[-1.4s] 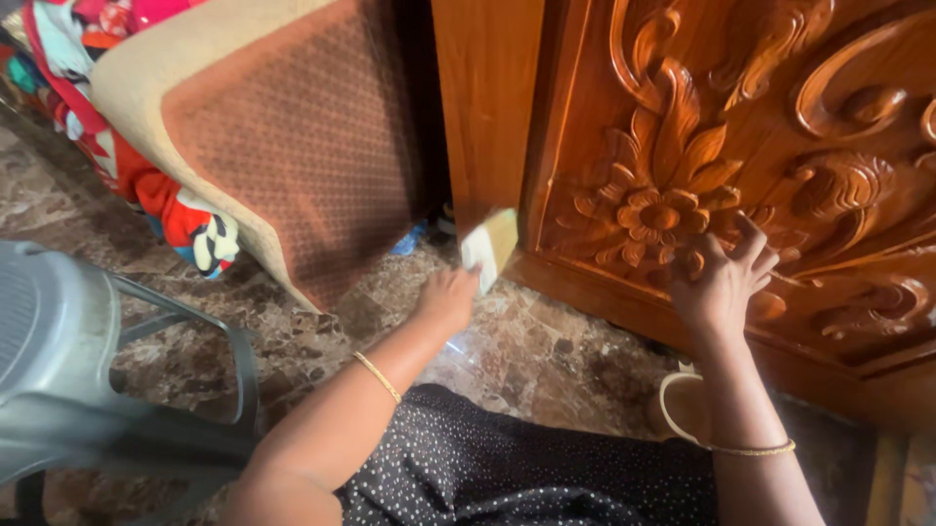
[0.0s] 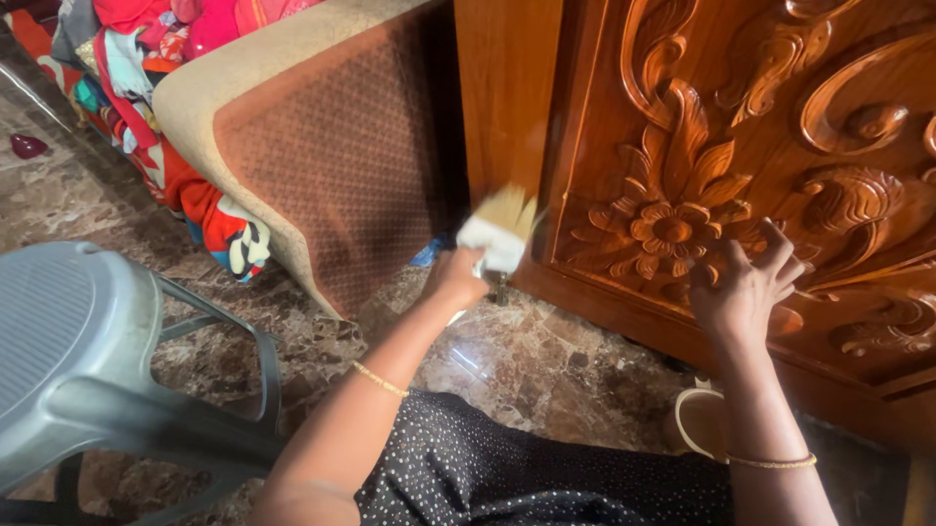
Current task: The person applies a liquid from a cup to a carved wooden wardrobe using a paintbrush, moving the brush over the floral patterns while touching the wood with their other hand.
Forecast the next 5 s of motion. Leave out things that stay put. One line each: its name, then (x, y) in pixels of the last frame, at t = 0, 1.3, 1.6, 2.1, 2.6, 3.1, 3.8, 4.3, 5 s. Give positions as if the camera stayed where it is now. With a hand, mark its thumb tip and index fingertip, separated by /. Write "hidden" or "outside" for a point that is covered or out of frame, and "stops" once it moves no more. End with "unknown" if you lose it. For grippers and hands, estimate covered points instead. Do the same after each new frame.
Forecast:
white-handled paintbrush: (490, 245) (485, 172) (473, 260) (444, 81) (415, 74) (454, 252) (410, 14) (516, 171) (532, 90)
left hand: (477, 287)/(481, 247) (470, 230)/(470, 179) (464, 289)/(465, 252) (422, 134)/(426, 77) (441, 92)/(442, 53) (444, 284)/(445, 247) (417, 73)/(411, 10) (493, 226)/(502, 168) (521, 168)/(520, 105)
right hand: (694, 268)/(710, 254) (693, 271)/(711, 253) (686, 271)/(707, 245) (685, 275)/(703, 258) (679, 275)/(699, 250) (671, 278)/(687, 249) (690, 270)/(702, 245) (704, 276)/(721, 257) (705, 272)/(725, 250)

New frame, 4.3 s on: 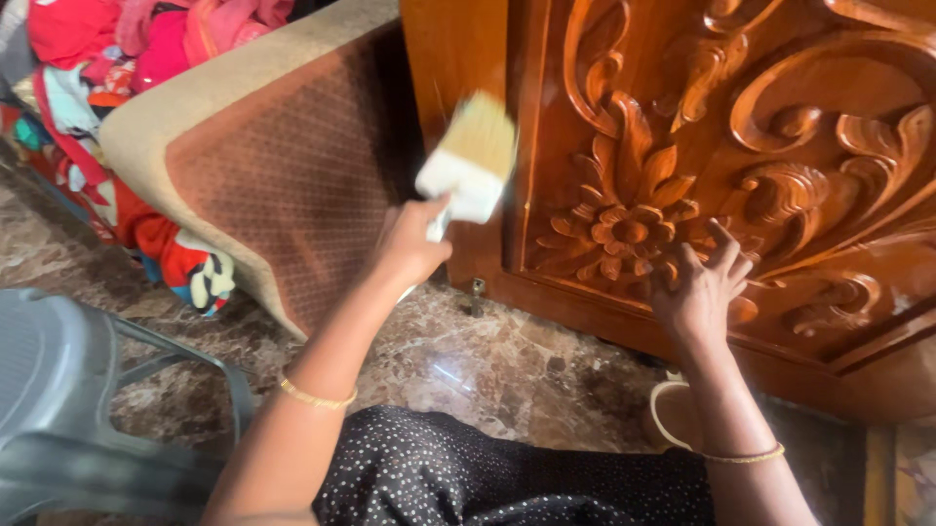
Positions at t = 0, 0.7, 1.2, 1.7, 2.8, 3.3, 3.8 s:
white-handled paintbrush: (459, 186) (466, 105) (470, 283) (449, 98) outside (514, 107) (573, 45)
left hand: (441, 242)/(445, 184) (464, 182)/(455, 120) (461, 300)/(462, 274) (446, 155)/(434, 99) outside (506, 230)/(484, 120) (580, 195)/(533, 47)
right hand: (652, 272)/(665, 252) (652, 268)/(668, 245) (659, 272)/(669, 247) (658, 266)/(677, 241) (657, 262)/(672, 239) (628, 262)/(656, 215) (552, 112)/(540, 27)

